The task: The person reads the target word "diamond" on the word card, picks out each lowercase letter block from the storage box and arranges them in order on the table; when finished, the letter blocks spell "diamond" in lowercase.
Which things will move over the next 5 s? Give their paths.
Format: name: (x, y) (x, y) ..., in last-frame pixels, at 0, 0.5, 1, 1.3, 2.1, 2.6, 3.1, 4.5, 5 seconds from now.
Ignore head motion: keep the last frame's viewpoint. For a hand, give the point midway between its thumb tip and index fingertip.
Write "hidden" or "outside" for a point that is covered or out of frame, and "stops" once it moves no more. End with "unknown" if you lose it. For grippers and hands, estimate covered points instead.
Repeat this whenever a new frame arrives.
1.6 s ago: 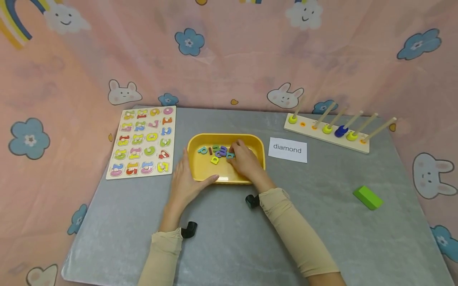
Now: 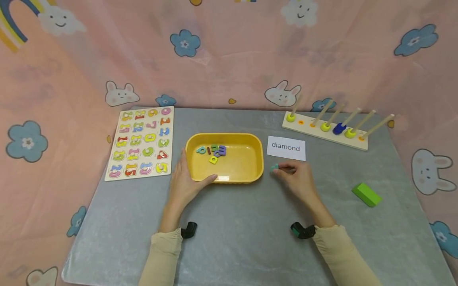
red letter i block: (208, 150) (208, 150) (208, 150) (208, 150) hidden hidden hidden (271, 155) (280, 169)
right hand: (282, 168) (279, 171) (281, 170) (278, 156) (215, 160) (215, 156) (220, 160) (276, 155) (286, 167)

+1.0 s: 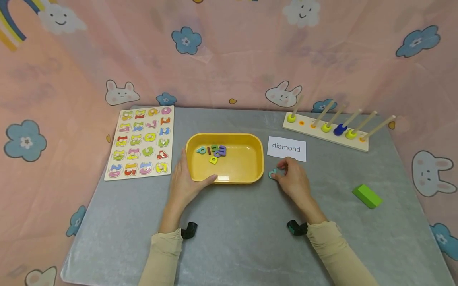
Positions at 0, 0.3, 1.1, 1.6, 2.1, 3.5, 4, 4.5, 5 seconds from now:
red letter i block: (208, 150) (208, 150) hidden hidden hidden (272, 156) (280, 170) stops
right hand: (281, 171) (278, 157) (216, 160) (215, 157) (220, 160) (276, 156) (287, 168) stops

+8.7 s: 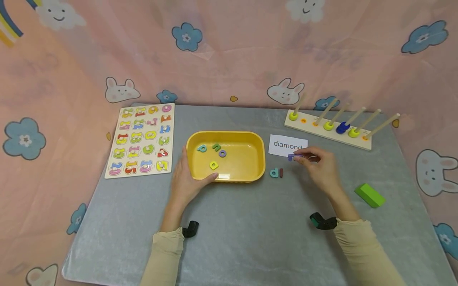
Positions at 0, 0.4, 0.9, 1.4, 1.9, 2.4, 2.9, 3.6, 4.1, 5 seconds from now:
purple letter m block: (292, 157) (292, 171) stops
purple letter o block: (223, 153) (223, 153) (223, 153) (223, 153) (223, 153) (223, 153) hidden hidden (225, 157) (275, 153)
right hand: (300, 155) (303, 168) (300, 170) (299, 170) (298, 168) (253, 158) (222, 161) (224, 158) (227, 157) (277, 156)

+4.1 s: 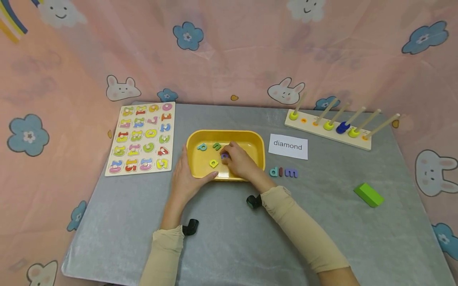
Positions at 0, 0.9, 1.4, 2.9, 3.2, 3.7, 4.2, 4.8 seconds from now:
purple letter o block: (225, 156) (275, 152) (302, 164) (302, 174) stops
right hand: (227, 156) (277, 155) (306, 166) (305, 175) (301, 174) (278, 160) (245, 158) (218, 162)

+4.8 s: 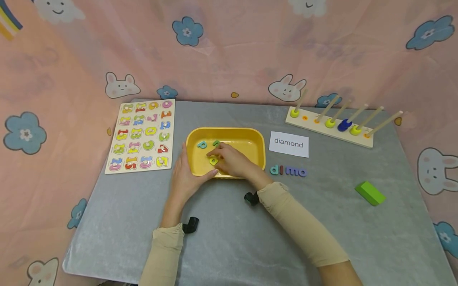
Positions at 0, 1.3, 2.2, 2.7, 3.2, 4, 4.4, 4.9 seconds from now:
yellow letter a block: (213, 160) (254, 147) (286, 166) (288, 169) stops
right hand: (218, 160) (256, 149) (292, 166) (295, 168) (294, 167) (293, 163) (264, 147) (226, 150)

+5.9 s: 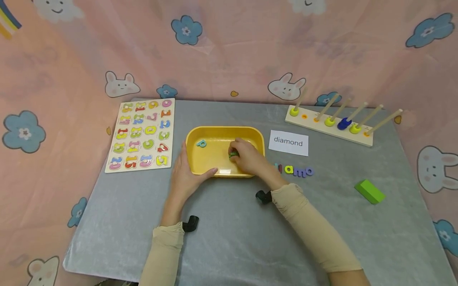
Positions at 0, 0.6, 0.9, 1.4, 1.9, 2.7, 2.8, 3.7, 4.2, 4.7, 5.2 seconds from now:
green letter n block: (233, 154) (274, 146) (298, 150) (324, 159) (320, 171) stops
teal letter d block: (202, 144) (202, 144) (202, 144) (202, 144) (202, 144) (202, 144) (202, 144) (202, 144) (202, 144) (202, 143) (217, 155)
right hand: (237, 156) (279, 146) (302, 150) (323, 158) (324, 166) (323, 163) (317, 159) (218, 153) (215, 156) (212, 152) (227, 156)

